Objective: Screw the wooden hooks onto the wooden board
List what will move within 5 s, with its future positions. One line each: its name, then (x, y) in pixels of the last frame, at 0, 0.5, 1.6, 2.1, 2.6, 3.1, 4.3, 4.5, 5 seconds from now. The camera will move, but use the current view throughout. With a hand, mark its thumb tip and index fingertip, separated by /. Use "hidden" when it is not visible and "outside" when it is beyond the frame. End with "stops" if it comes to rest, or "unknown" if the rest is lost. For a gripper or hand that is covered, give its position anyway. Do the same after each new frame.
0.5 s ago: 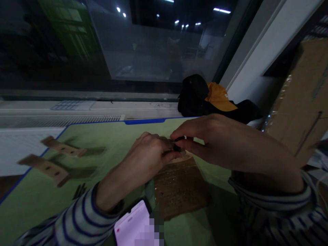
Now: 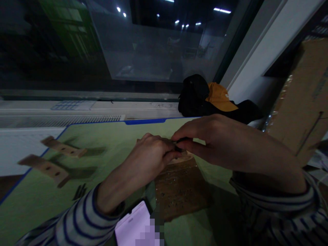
black screw: hidden hidden hidden hidden hidden (178, 157) (176, 149) (176, 149) (175, 152)
left hand: (180, 153)/(177, 156) (179, 154)/(178, 156) (177, 153)/(181, 156) (179, 153)/(178, 155) (179, 153)/(183, 155) (175, 159)/(173, 162) (166, 159)/(173, 158) (169, 159)/(171, 161) (140, 167)/(140, 154)
right hand: (184, 143)/(176, 147) (183, 142)/(179, 145) (181, 147)/(182, 150) (183, 146)/(177, 148) (186, 145)/(185, 150) (184, 143)/(185, 146) (179, 141)/(177, 143) (176, 143)/(175, 147) (182, 148)/(164, 141)

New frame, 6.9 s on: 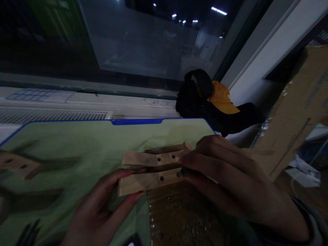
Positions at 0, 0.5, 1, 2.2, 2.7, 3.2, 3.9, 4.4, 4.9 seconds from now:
small black screwdriver key: (185, 170) (187, 171) (184, 174) (207, 174) (210, 174) (200, 184) (193, 178) (196, 172) (201, 167)
black screw: (179, 174) (179, 177) (179, 179) (193, 205) (196, 204) (190, 199) (186, 191) (187, 188) hidden
right hand: (192, 178)/(182, 162) (201, 177)/(182, 161) (192, 181)/(182, 169) (204, 189)/(191, 169) (213, 186)/(199, 164) (206, 187)/(194, 173) (203, 183)/(188, 168) (197, 180)/(194, 167) (210, 181)/(188, 159)

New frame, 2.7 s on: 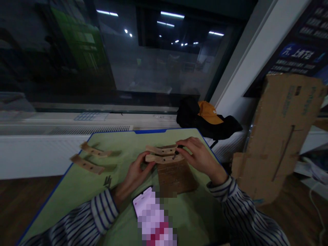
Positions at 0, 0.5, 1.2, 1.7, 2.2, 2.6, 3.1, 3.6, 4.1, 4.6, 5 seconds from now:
small black screwdriver key: (179, 148) (175, 151) (173, 148) (175, 147) (175, 144) (175, 147) (178, 144) stops
left hand: (153, 161)/(151, 153) (153, 162)/(151, 154) (152, 163)/(150, 155) (152, 163)/(150, 153) (177, 153)/(176, 151) (177, 153)/(179, 153) (178, 152)/(177, 153) (179, 152)/(179, 155) (177, 152)/(175, 154) (177, 153)/(178, 155) (176, 152)/(175, 154)

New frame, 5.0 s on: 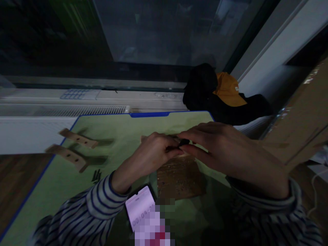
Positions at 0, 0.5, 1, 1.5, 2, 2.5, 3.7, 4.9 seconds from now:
right hand: (186, 148)/(179, 140) (185, 151)/(181, 143) (189, 146)/(175, 140) (184, 147)/(179, 143) (190, 148)/(175, 142) (186, 147)/(183, 144) (187, 149)/(175, 140) (186, 150)/(180, 148)

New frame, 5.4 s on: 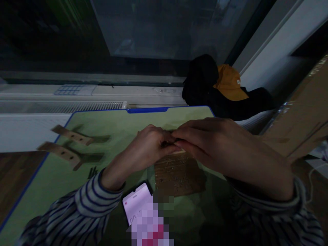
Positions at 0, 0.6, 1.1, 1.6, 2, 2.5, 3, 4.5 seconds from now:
right hand: (184, 145)/(175, 140) (185, 142)/(180, 140) (187, 149)/(177, 144) (185, 143)/(180, 142) (187, 147)/(178, 147) (184, 145)/(180, 142) (189, 144)/(181, 142) (183, 147)/(176, 141)

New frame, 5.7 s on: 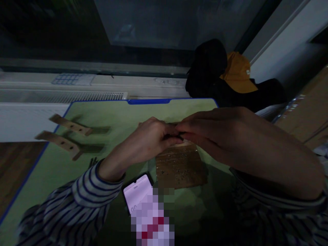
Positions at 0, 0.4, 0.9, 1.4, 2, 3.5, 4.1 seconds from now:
left hand: (180, 140)/(181, 141) (182, 141)/(182, 140) (181, 140)/(182, 140) (184, 140)/(187, 136) (178, 139)/(183, 141) stops
right hand: (193, 138)/(189, 141) (189, 134)/(184, 133) (192, 139)/(187, 140) (189, 132)/(186, 131) (190, 134)/(185, 129) (191, 138)/(183, 135) (186, 132)/(189, 132)

